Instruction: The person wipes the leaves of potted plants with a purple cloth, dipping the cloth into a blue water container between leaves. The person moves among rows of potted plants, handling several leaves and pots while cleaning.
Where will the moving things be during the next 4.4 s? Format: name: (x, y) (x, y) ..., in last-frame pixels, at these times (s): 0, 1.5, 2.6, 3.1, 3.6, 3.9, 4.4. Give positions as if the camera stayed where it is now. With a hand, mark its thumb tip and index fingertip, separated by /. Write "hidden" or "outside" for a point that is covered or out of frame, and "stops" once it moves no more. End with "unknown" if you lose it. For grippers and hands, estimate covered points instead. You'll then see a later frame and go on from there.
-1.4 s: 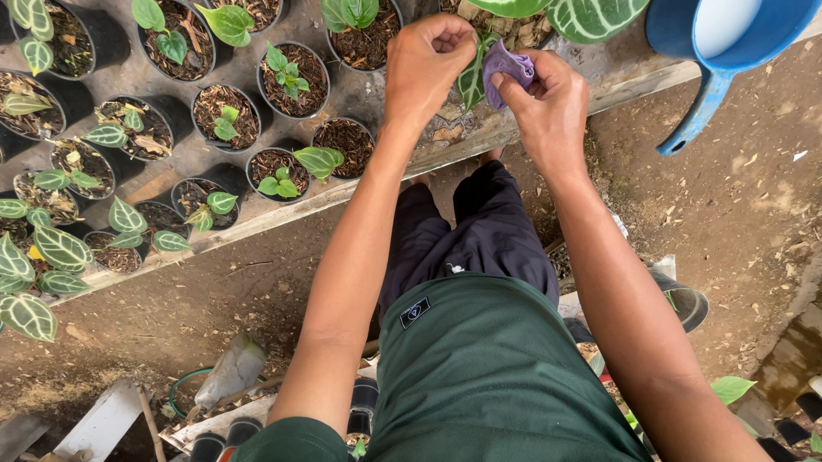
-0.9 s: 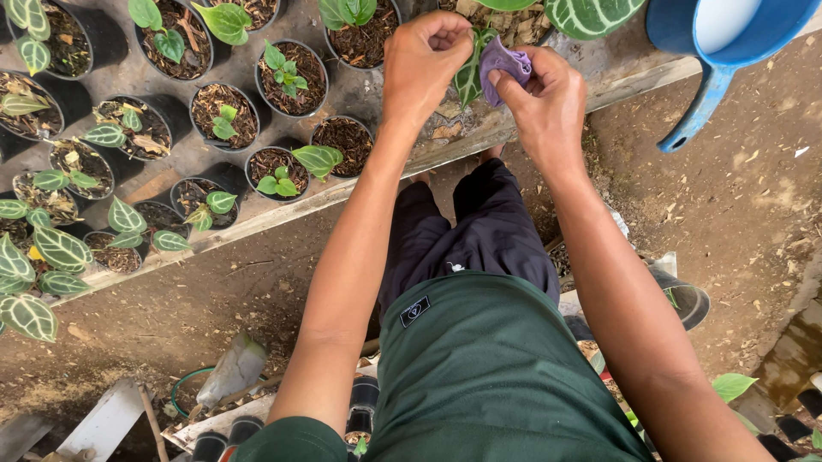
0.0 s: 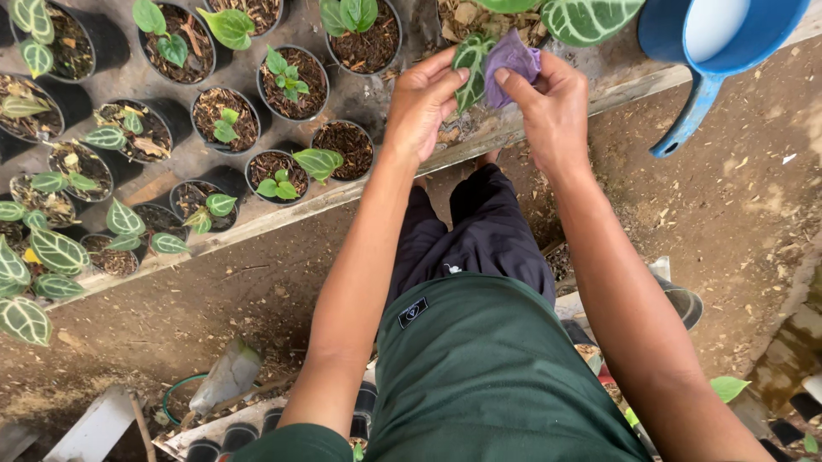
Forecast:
purple cloth: (510, 63) (536, 63) (516, 72) (532, 51) (530, 42) (529, 44) (525, 37)
left hand: (466, 73)/(466, 49) (476, 79)/(476, 32) (478, 60)/(477, 37) (481, 54)/(483, 43) (484, 57)/(488, 44) (493, 54)/(495, 40) (480, 49)/(484, 33)
right hand: (502, 76)/(500, 68) (531, 71)/(534, 52) (532, 55)/(515, 45) (502, 59)/(509, 48) (504, 53)/(512, 48) (507, 54)/(514, 43) (510, 49)/(506, 39)

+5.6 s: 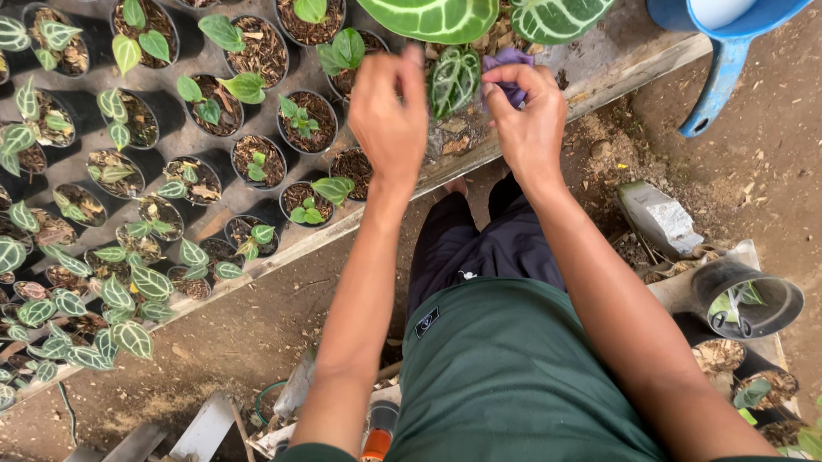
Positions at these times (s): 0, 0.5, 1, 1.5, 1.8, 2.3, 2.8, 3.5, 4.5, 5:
purple cloth: (506, 71) (514, 78) (467, 88) (491, 50) (479, 91) (487, 94) (463, 111) (488, 59) (457, 64) (676, 70)
left hand: (424, 60)/(412, 69) (447, 71)/(444, 50) (424, 65)/(438, 52) (422, 74)/(434, 47) (419, 72)/(432, 48) (421, 71)/(430, 44) (420, 75)/(434, 47) (412, 67)/(426, 38) (440, 67)/(429, 24) (514, 118)/(529, 105)
right hand: (490, 92)/(488, 82) (506, 82)/(513, 54) (465, 87)/(465, 73) (494, 53)/(491, 30) (486, 94)/(483, 80) (500, 92)/(489, 78) (483, 106)/(464, 95) (491, 61)/(493, 49) (466, 65)/(462, 48) (677, 75)/(692, 48)

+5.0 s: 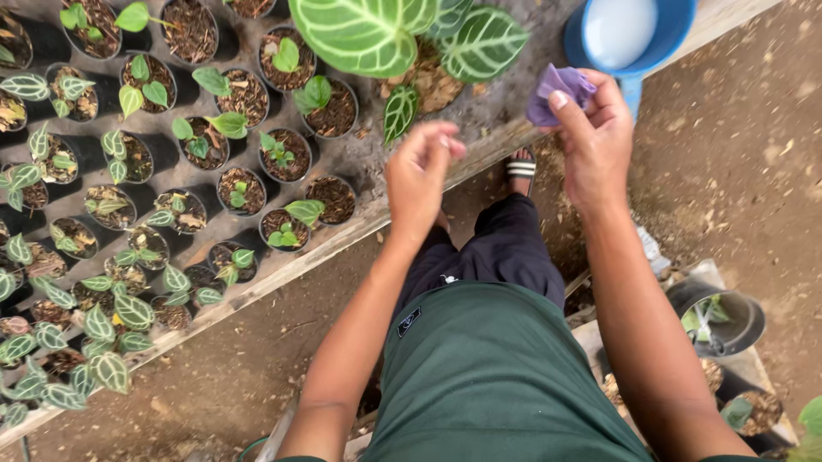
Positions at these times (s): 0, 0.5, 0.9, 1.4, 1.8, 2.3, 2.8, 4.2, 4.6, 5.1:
purple cloth: (559, 94) (662, 1) outside outside (681, 7) (670, 13) (612, 56) (461, 95) (436, 102) (457, 109)
potted plant with large white-veined leaves: (414, 54) (414, 54) (414, 54) (420, 55) (426, 71) (415, 77) stops
left hand: (443, 137)/(455, 127) (657, 49)/(646, 7) (566, 69)/(548, 58) (450, 99)/(418, 113) (391, 125)/(368, 103) (451, 205)/(453, 188) (492, 130)/(468, 75) (389, 122)/(392, 116) (393, 116)/(396, 111) (399, 115)/(397, 111)
right hand: (559, 97)/(568, 77) (662, 9)/outside (649, 2)/outside outside (677, 13)/outside (676, 19)/(677, 2) (610, 62)/(609, 41) (466, 89)/(449, 84) (455, 96)/(432, 86) (470, 96)/(451, 98)

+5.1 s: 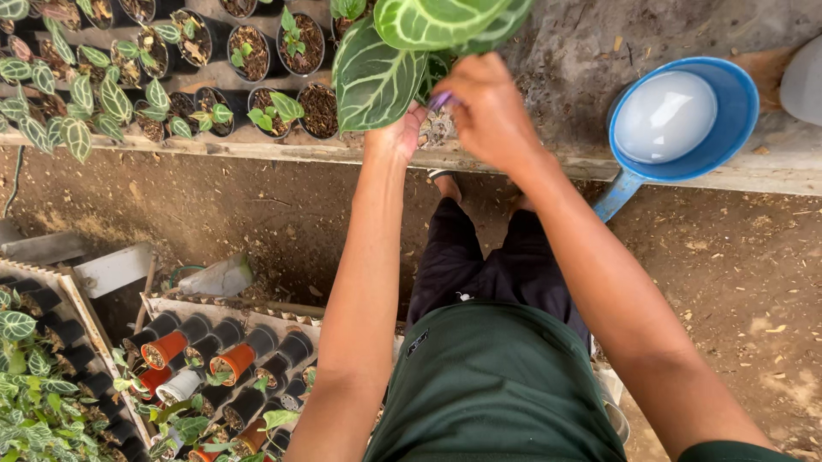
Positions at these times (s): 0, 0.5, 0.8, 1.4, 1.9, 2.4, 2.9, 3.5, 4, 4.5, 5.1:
purple cloth: (441, 100) (435, 87) (448, 62) (434, 93) (462, 64) (458, 73) (452, 61) (489, 96) (501, 101) (461, 82) (444, 81)
left hand: (405, 71)/(409, 66) (410, 76)/(403, 63) (410, 82)/(402, 68) (407, 82)/(406, 72) (409, 85)/(401, 75) (411, 78)/(403, 70) (410, 80)/(407, 74) (422, 123)/(402, 98) (444, 118)/(441, 105) (391, 66)/(389, 55) (388, 80)/(389, 66)
right hand: (460, 95)/(439, 86) (458, 83)/(435, 62) (465, 72)/(445, 50) (464, 85)/(437, 68) (465, 77)/(467, 66) (458, 79)/(463, 59) (443, 58)/(446, 52) (481, 101)/(479, 101) (494, 104)/(489, 101) (455, 83)/(456, 72) (437, 93)/(439, 83)

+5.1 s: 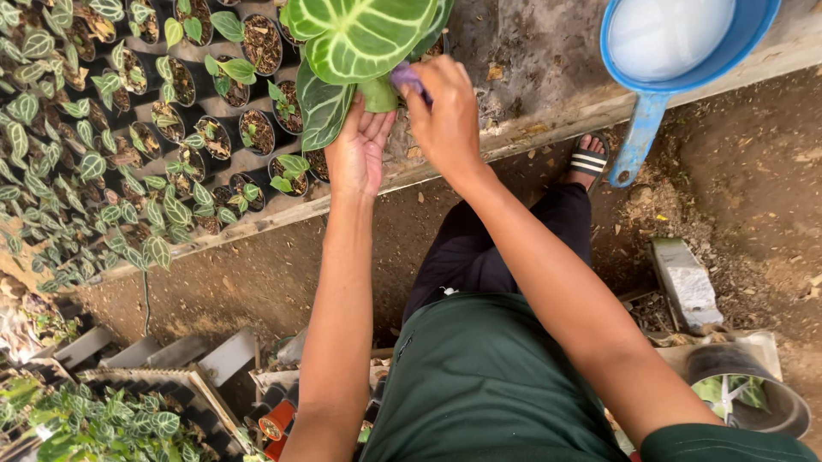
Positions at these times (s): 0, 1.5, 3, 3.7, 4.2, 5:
purple cloth: (407, 78) (393, 114) (390, 94) (393, 130) (400, 118) (403, 72)
left hand: (360, 101)/(363, 89) (377, 117)/(379, 104) (358, 98)/(369, 92) (356, 98)/(359, 87) (355, 96)/(358, 85) (347, 102)/(349, 90)
right hand: (406, 93)/(403, 82) (401, 119)/(393, 101) (399, 93)/(393, 78) (404, 126)/(392, 108) (410, 114)/(402, 98) (412, 77)/(407, 70)

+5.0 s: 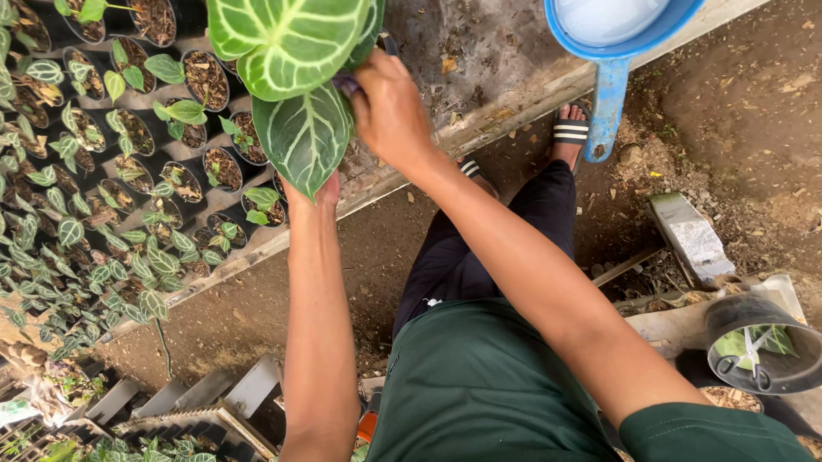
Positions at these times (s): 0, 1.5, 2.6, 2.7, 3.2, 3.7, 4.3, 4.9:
purple cloth: (345, 85) hidden hidden hidden (498, 106) outside outside (566, 97)
potted plant with large white-veined leaves: (315, 64) (315, 64) (315, 64) (315, 64) (315, 64) (315, 64) (315, 64) (340, 57)
left hand: (299, 125)/(300, 112) (315, 116)/(316, 115) (331, 119)/(331, 116) (332, 118)/(333, 116) (334, 187)/(332, 169) (579, 159)/(587, 120) (573, 131)/(575, 102) (349, 136)/(330, 116)
right hand: (355, 88)/(349, 82) (333, 135)/(333, 116) (357, 112)/(355, 95) (349, 112)/(349, 98) (491, 115)/(498, 88) outside outside (575, 96)/(557, 69)

